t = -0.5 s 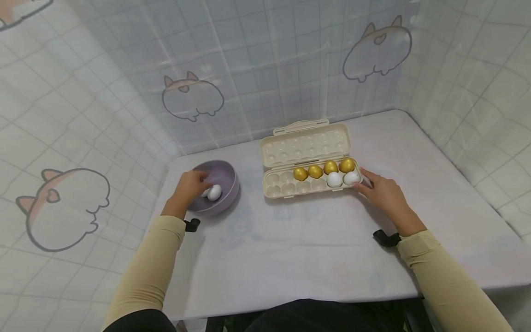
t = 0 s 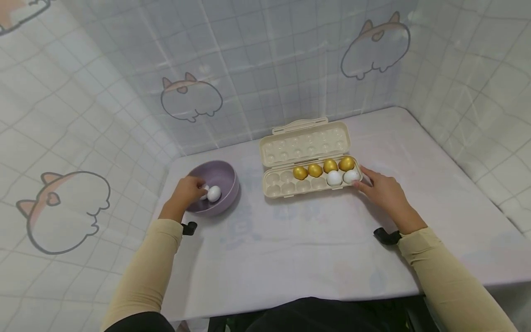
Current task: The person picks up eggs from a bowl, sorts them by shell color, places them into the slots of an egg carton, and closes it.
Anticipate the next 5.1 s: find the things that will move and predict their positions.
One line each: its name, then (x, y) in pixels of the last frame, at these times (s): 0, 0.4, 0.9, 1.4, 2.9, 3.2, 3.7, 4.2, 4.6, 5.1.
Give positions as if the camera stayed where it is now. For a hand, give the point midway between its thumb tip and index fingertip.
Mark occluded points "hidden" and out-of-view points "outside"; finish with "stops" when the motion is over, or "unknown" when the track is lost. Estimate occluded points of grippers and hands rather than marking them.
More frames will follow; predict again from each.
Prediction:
white egg: (204, 193) (204, 193) (202, 186) (208, 173) (266, 159) (276, 159) (292, 163) (308, 173) (314, 180) (320, 182)
left hand: (197, 189) (196, 194) (193, 189) (201, 172) (261, 158) (271, 160) (287, 164) (303, 176) (310, 182) (315, 181)

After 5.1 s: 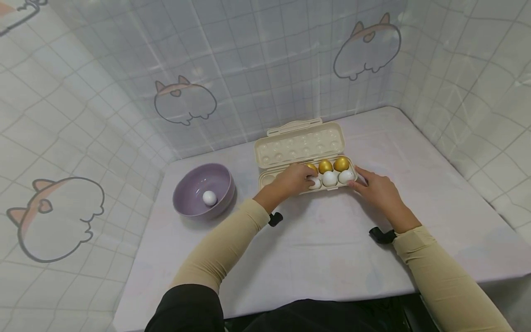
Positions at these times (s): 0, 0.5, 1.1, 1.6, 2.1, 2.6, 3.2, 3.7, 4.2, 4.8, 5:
white egg: (210, 197) (210, 197) (210, 197) (210, 197) (207, 200) (204, 199) (208, 184) (217, 172) (233, 165) (256, 162) (264, 163)
left hand: (310, 182) (306, 177) (258, 161) (206, 169) (202, 192) (199, 199) (203, 182) (213, 170) (230, 163) (254, 161) (262, 162)

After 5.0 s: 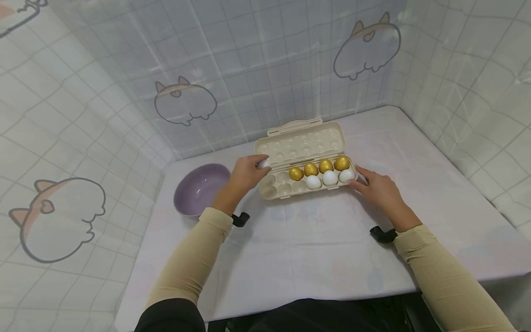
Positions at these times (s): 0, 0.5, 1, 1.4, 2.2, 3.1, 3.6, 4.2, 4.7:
white egg: (264, 162) (282, 172) (296, 179) (298, 185) (297, 187) (297, 187) (297, 187) hidden hidden
cream egg carton with hinged lid: (304, 161) (304, 161) (304, 161) (304, 161) (303, 163) (304, 165) (310, 174) (305, 178) (304, 178)
left hand: (262, 162) (281, 171) (295, 179) (295, 181) (256, 144) (254, 146) (271, 174) (274, 185) (275, 191)

